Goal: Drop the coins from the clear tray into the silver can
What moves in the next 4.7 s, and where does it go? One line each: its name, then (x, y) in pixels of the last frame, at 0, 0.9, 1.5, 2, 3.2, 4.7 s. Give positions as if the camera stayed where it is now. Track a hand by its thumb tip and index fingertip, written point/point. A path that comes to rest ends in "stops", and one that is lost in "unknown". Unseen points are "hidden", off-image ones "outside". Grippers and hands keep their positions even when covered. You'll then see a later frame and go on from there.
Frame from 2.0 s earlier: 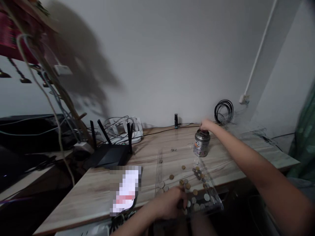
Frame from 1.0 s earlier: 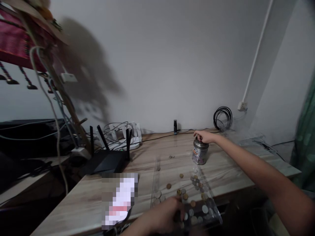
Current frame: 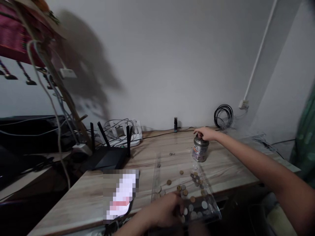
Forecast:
small silver coin: (174, 154) (175, 152) (176, 154) (201, 136) hidden hidden
small silver coin: (171, 154) hidden hidden (192, 138) hidden hidden
left hand: (175, 223)/(182, 217) (169, 163)/(171, 161) (175, 162)/(175, 161) (188, 139)/(192, 139) (196, 168)/(195, 165) (200, 211)/(205, 205)
right hand: (204, 138)/(194, 135) (175, 153)/(172, 152) (175, 157)/(174, 157) (203, 137)/(202, 137) (211, 159)/(209, 161) (210, 202)/(206, 204)

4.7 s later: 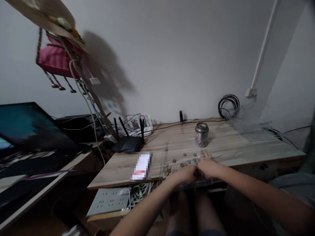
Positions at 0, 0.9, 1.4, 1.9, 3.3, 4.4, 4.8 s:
handful of coins: hidden hidden (165, 169) (158, 176) (149, 185) (156, 185) (153, 184)
left hand: (196, 178)/(201, 175) (189, 163)/(191, 162) (163, 165)/(163, 161) (157, 171)/(160, 165) (149, 182)/(148, 177) (158, 176)/(158, 172) (155, 180)/(154, 173)

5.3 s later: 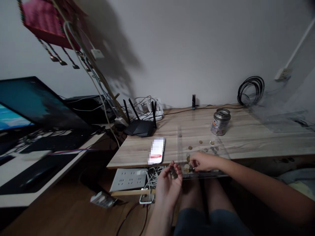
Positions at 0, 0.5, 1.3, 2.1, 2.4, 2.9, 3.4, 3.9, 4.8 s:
handful of coins: (174, 173) (180, 172) (198, 133) (195, 120) (197, 121) (196, 121) (198, 122) (197, 122) hidden
gold coin: hidden hidden hidden hidden (201, 112) (220, 110) hidden hidden hidden
left hand: (172, 166)/(172, 162) (177, 166)/(178, 160) (199, 130)/(201, 127) (195, 116)/(197, 115) (196, 117)/(199, 116) (195, 117)/(199, 115) (197, 116)/(202, 116) stops
right hand: (197, 171)/(193, 169) (206, 172)/(203, 171) (222, 110)/(221, 110) (199, 120)/(196, 120) (205, 112)/(201, 112) (221, 109)/(219, 111) (202, 120)/(200, 122) (221, 110)/(219, 111) (222, 109)/(224, 112)

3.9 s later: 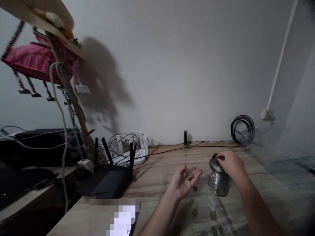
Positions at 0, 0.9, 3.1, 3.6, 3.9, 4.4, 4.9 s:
left hand: (187, 166)/(195, 167) (188, 165)/(196, 168) (213, 235)/(195, 226) (220, 232)/(199, 228) unknown
right hand: (219, 159)/(217, 159) (221, 158)/(223, 161) (223, 162)/(222, 161) (219, 159)/(217, 158) (221, 160)/(217, 160) (216, 217)/(214, 214) (216, 230)/(214, 227)

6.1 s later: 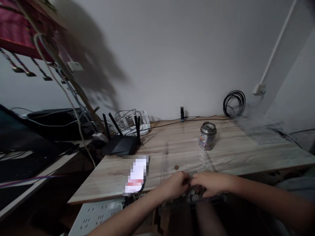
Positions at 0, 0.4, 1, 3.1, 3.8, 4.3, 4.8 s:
small silver coin: (166, 151) (166, 151) (166, 151) (172, 154) (209, 122) (205, 125) hidden
left hand: (186, 185)/(192, 186) (185, 177)/(190, 178) (172, 169)/(176, 169) (169, 184)/(173, 182) (174, 179)/(176, 178) (172, 184)/(176, 182) (178, 183)/(179, 187)
right hand: (204, 196)/(194, 191) (201, 195)/(192, 197) (187, 199)/(181, 188) (173, 156)/(172, 155) (208, 123)/(208, 123) (205, 125)/(206, 125) (186, 179)/(181, 176)

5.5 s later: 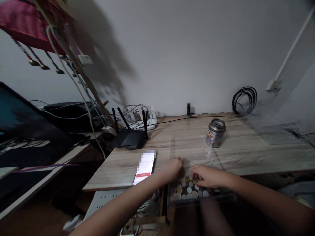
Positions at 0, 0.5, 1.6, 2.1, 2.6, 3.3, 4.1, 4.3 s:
small coin: (193, 174) (216, 126) hidden (218, 120) hidden hidden hidden hidden
dark gold coin: hidden hidden (173, 170) (173, 170) (173, 170) hidden hidden (178, 152)
left hand: (178, 170)/(182, 167) (177, 169)/(181, 167) (183, 154)/(183, 155) (179, 154)/(179, 155) (176, 154)/(177, 155) (175, 172)/(177, 174) (173, 167)/(177, 162) (177, 152)/(178, 151)
right hand: (197, 184)/(193, 181) (214, 128)/(214, 128) (217, 125)/(217, 124) (218, 123)/(217, 123) unknown

